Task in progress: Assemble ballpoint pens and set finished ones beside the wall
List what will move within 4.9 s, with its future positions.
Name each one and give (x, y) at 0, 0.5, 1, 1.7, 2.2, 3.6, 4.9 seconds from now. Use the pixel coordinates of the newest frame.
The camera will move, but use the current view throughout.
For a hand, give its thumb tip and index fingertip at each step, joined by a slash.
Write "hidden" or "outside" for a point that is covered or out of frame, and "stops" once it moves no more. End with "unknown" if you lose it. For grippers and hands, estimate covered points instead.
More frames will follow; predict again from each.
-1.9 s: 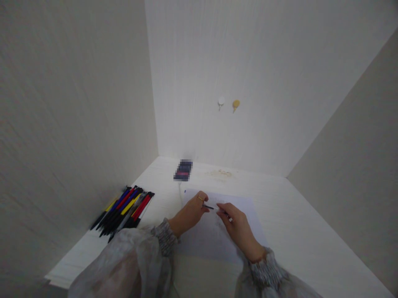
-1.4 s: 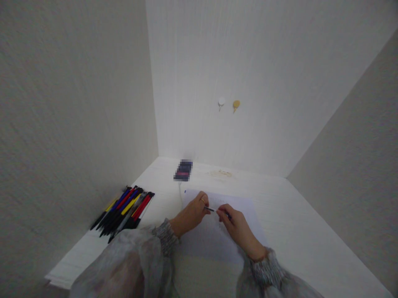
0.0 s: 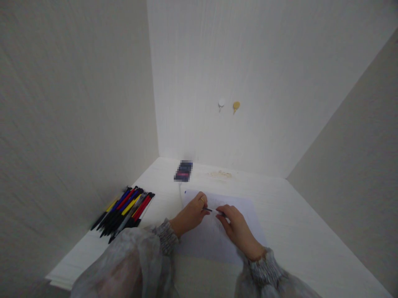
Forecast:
white ballpoint pen with black grip: (217, 212) (217, 207) (217, 207) (218, 207) (217, 209) (246, 218) (223, 217)
left hand: (208, 211)/(207, 208) (211, 210)/(210, 196) (203, 191)/(201, 198) (204, 195)/(203, 196) (203, 194)/(202, 197) (197, 213)/(198, 198) unknown
right hand: (218, 217)/(216, 211) (222, 211)/(220, 209) (220, 212)/(218, 211) (223, 208)/(221, 209) (219, 212)/(217, 212) (261, 200)/(254, 203) (214, 213)/(214, 218)

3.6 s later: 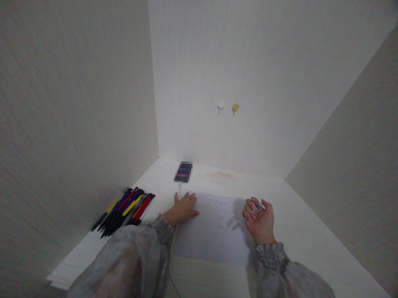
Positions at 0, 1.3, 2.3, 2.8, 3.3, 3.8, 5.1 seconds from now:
white ballpoint pen with black grip: (247, 218) (224, 217) (228, 216) (238, 207) (243, 208) (236, 207) (348, 248)
right hand: (261, 199)/(255, 203) (216, 213)/(215, 218) (221, 212)/(223, 220) (240, 198)/(232, 202) (263, 197)/(253, 207) (240, 197)/(234, 197) (346, 250)/(347, 252)

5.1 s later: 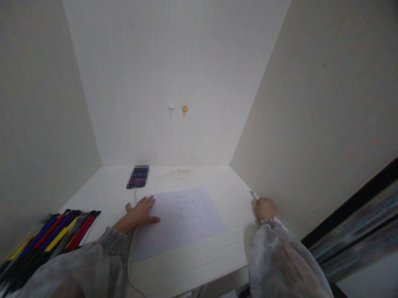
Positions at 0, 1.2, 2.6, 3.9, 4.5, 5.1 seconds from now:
red pen barrel: (83, 229) (83, 229) (85, 217) (176, 193) (171, 197) (171, 197)
left hand: (159, 219)/(155, 200) (159, 220)/(156, 201) (97, 220)/(89, 220) (158, 192)/(160, 190) (152, 192)/(153, 191) (151, 193)/(151, 192)
right hand: (258, 202)/(259, 203) (251, 197)/(250, 200) (184, 202)/(182, 205) (186, 189)/(185, 193) (179, 195)/(179, 196) (178, 197)/(180, 198)

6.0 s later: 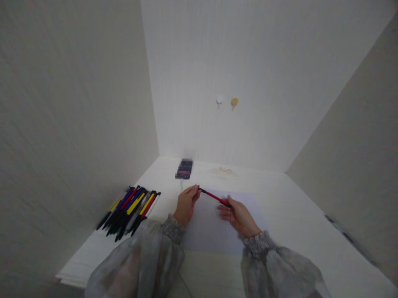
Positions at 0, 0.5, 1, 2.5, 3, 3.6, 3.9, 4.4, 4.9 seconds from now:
red pen barrel: (220, 200) (220, 199) (224, 200) (240, 208) stops
black pen grip tip: (201, 190) (201, 189) (200, 189) (196, 194) (200, 195) (200, 211) stops
thin black ink refill: hidden hidden (210, 193) (210, 203) (210, 205) (218, 208) (215, 210) (219, 214) (219, 215)
small metal pen spring: hidden hidden hidden hidden hidden (212, 200) (210, 199) (210, 205) (210, 210)
left hand: (198, 187)/(198, 186) (197, 186)/(197, 186) (195, 185)/(194, 185) (197, 187)/(194, 191) (201, 188)/(198, 192) (205, 202)/(201, 199) (209, 198)/(207, 201) (210, 204)/(205, 207) (210, 208)/(205, 209)
right hand: (226, 197)/(224, 200) (227, 196)/(224, 199) (228, 198)/(228, 201) (246, 211)/(245, 212) (214, 211)/(211, 205) (219, 212)/(217, 210) (213, 213)/(213, 213) (217, 218)/(218, 220) (221, 208)/(224, 210)

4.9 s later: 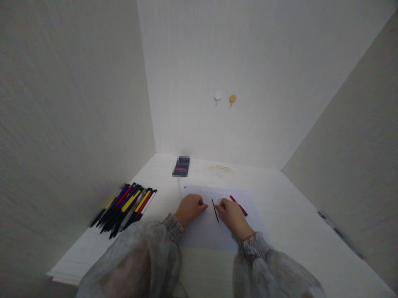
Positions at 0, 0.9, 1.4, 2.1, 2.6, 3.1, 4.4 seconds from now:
left hand: (207, 205)/(202, 206) (196, 204)/(193, 204) (198, 201)/(195, 199) (205, 207)/(203, 210) (206, 207)/(203, 210) (205, 205)/(203, 207) (209, 209)/(206, 208)
right hand: (217, 204)/(220, 207) (224, 198)/(224, 199) (232, 201)/(233, 203) (242, 207)/(244, 209) (215, 207)/(217, 209) (225, 202)/(225, 202) (221, 213)/(221, 213)

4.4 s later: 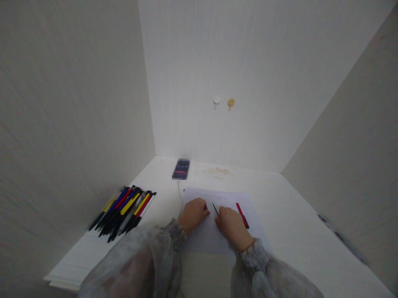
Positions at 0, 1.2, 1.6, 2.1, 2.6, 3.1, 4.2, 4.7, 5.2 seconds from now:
black pen grip tip: hidden (195, 213) (195, 213) (195, 213) (195, 213) (195, 213) (195, 213) (202, 194) (201, 189)
thin black ink refill: (218, 214) (220, 217) (220, 217) (223, 217) (218, 216) (216, 215) (218, 204) (217, 205) (212, 214)
small metal pen spring: (209, 212) (215, 216) (215, 216) (210, 203) (204, 189) (209, 193) (216, 191) (215, 193) (207, 202)
left hand: (208, 212)/(205, 210) (199, 190)/(196, 194) (215, 216)/(211, 214) (209, 219)/(208, 218) (206, 192)/(208, 197) (208, 194)/(210, 200) (205, 196)/(197, 199) (202, 191)/(202, 199) (199, 185)/(202, 189)
right hand: (221, 216)/(221, 216) (265, 189)/(261, 193) (220, 214)/(222, 217) (227, 221)/(228, 220) (219, 221)/(220, 219) (217, 221)/(218, 219) (217, 208)/(218, 211) (216, 210)/(217, 212) (211, 217)/(212, 220)

